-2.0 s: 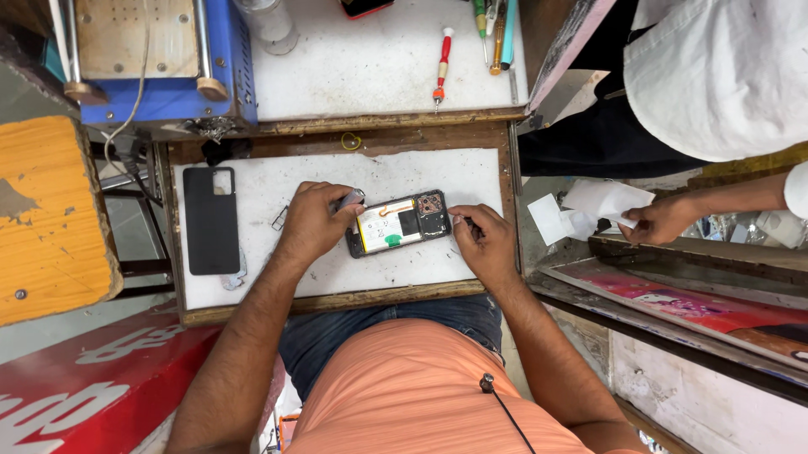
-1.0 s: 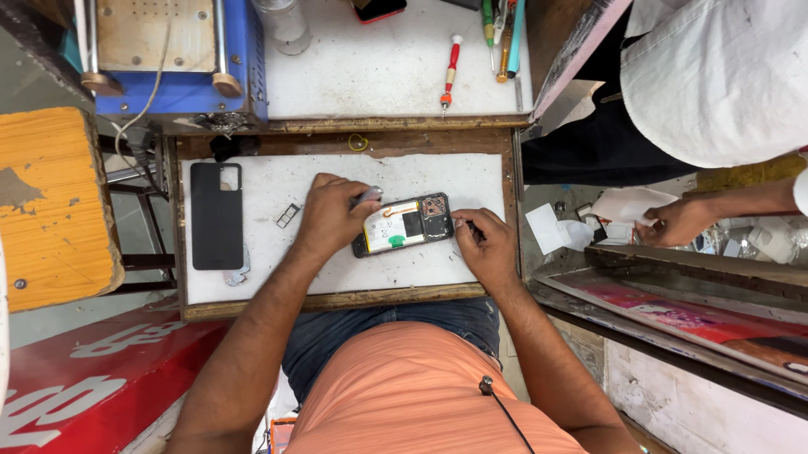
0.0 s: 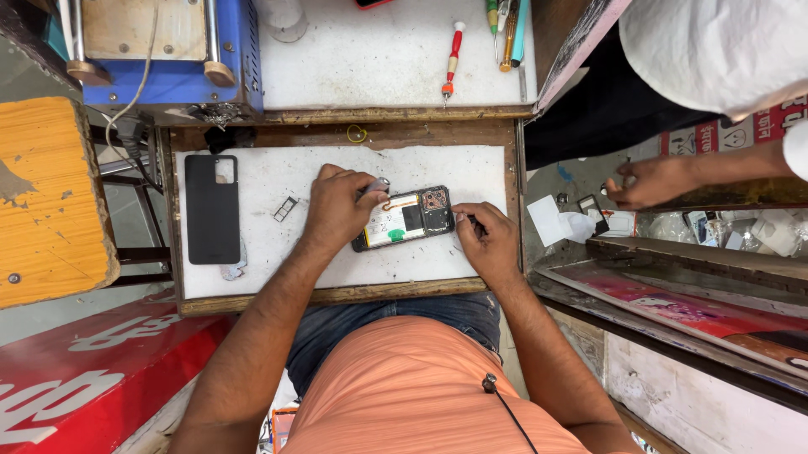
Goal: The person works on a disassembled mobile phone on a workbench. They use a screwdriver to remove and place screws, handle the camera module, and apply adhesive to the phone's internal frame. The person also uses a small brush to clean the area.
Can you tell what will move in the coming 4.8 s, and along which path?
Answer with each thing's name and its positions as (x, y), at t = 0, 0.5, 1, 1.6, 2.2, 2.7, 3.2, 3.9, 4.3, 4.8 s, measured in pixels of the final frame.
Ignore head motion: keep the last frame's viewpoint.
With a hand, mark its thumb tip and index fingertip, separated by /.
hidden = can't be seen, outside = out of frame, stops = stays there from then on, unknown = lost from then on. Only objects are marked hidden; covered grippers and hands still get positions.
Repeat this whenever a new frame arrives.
silver glue tube: (376, 187) (380, 187) (357, 192) (368, 189) (367, 188) (361, 189) (337, 193) (337, 222) (342, 244) (352, 242)
left hand: (387, 195)/(379, 186) (389, 195)/(382, 188) (364, 198)/(357, 190) (377, 193)/(370, 187) (376, 195)/(368, 191) (370, 197)/(362, 191) (347, 202)/(337, 195) (348, 228)/(339, 221) (354, 250)/(341, 243) (364, 251)/(353, 241)

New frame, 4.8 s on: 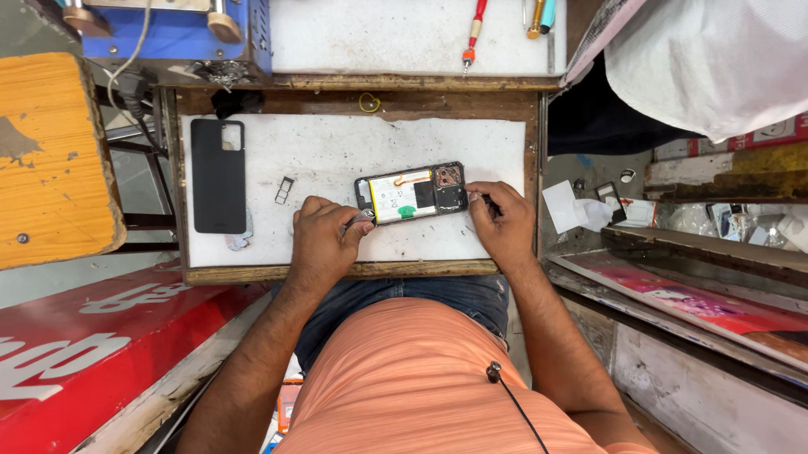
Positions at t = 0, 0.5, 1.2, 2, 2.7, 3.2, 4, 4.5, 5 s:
silver glue tube: (361, 218) (381, 215) (411, 209) (436, 206) (441, 191) (436, 174) (418, 158) (386, 164) (363, 167)
left hand: (373, 228)/(362, 217) (391, 225)/(380, 214) (417, 220)/(408, 209) (440, 218)/(431, 206) (449, 200)/(439, 190) (443, 184)/(433, 175) (425, 168)/(416, 163) (393, 174)/(384, 169) (370, 178)/(364, 171)
right hand: (475, 195)/(470, 185) (482, 195)/(495, 166) (483, 198)/(503, 167) (479, 199)/(500, 170) (479, 201)/(498, 174) (477, 203)/(496, 177) (468, 205)/(480, 198) (474, 202)/(477, 191) (484, 196)/(484, 182)

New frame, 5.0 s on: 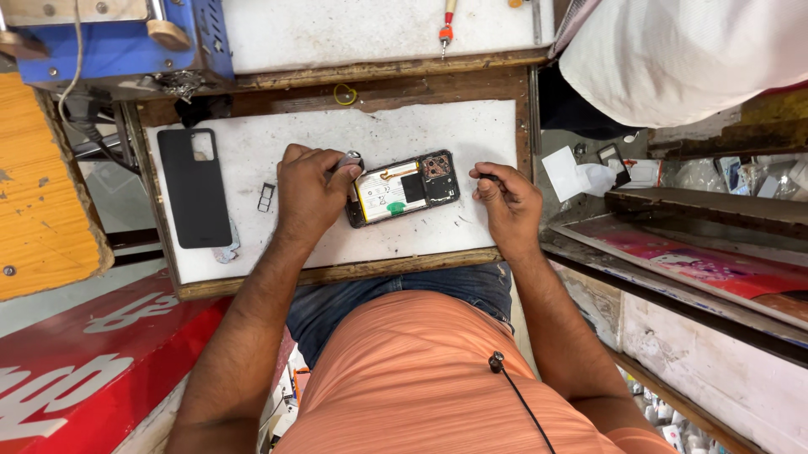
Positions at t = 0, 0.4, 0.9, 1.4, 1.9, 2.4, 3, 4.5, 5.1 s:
silver glue tube: (348, 160) (385, 150) (384, 150) (380, 180) (376, 178) (378, 180) (400, 179) outside outside
small black glue cap: (489, 178) (489, 177) (487, 176) (427, 177) (422, 182) (424, 181) hidden (487, 26) (487, 26)
phone back cover, black inside and patterned maroon outside: (194, 189) (194, 189) (194, 189) (194, 189) (194, 189) (194, 189) (194, 189) (408, 184) (404, 186)
left hand: (357, 171)/(350, 163) (391, 159)/(385, 153) (392, 158)/(384, 153) (374, 187)/(397, 176) (371, 186)/(397, 172) (376, 187)/(396, 175) (397, 201)/(388, 167) (426, 213)/(429, 169) (405, 221)/(397, 170)
right hand: (478, 180)/(477, 164) (477, 179)/(477, 163) (482, 177)/(494, 169) (443, 177)/(429, 170) (439, 181)/(426, 175) (436, 183)/(429, 170) (430, 159)/(416, 180) (477, 140)/(470, 132) (446, 188)/(445, 152)

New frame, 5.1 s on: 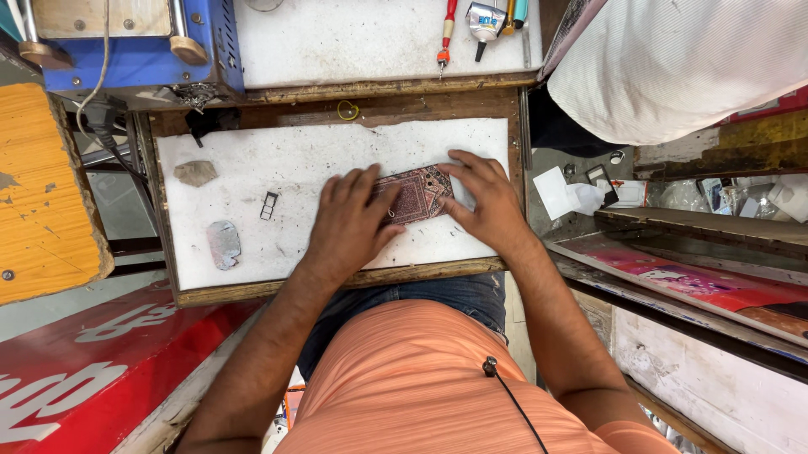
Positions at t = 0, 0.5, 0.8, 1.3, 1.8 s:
left hand: (402, 233)/(394, 184) (371, 240)/(345, 188) (372, 241)/(350, 185) (372, 238)/(350, 183) (397, 233)/(371, 179)
right hand: (441, 201)/(441, 167) (437, 217)/(437, 168) (433, 219)/(431, 168) (433, 216)/(425, 168) (409, 227)/(403, 175)

